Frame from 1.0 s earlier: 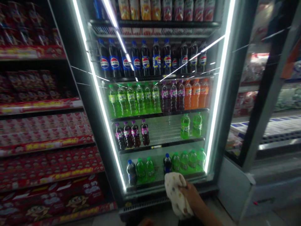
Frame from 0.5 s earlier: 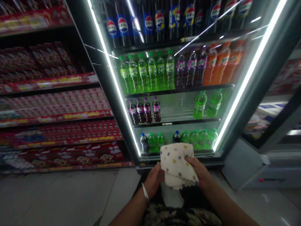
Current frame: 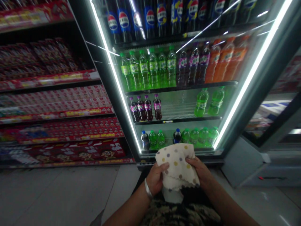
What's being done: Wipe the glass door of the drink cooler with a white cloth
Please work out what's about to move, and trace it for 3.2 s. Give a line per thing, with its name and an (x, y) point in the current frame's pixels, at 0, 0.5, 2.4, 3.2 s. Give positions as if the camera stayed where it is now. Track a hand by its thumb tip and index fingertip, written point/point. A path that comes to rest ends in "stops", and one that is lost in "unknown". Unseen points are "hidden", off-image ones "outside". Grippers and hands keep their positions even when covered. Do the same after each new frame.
white polka-dot cloth: (178, 166) (173, 165) (170, 161) (162, 158)
left hand: (170, 165)/(172, 155) (166, 161)/(166, 155) (150, 142)/(149, 144) (159, 140)/(160, 141)

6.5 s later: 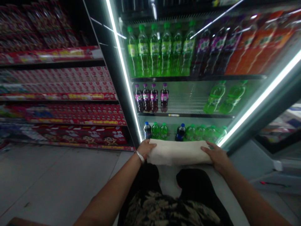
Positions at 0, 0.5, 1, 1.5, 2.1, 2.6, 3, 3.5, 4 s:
white polka-dot cloth: hidden (177, 152) (179, 150) (181, 155) (179, 144) (175, 158) (184, 158) (189, 168) (183, 171)

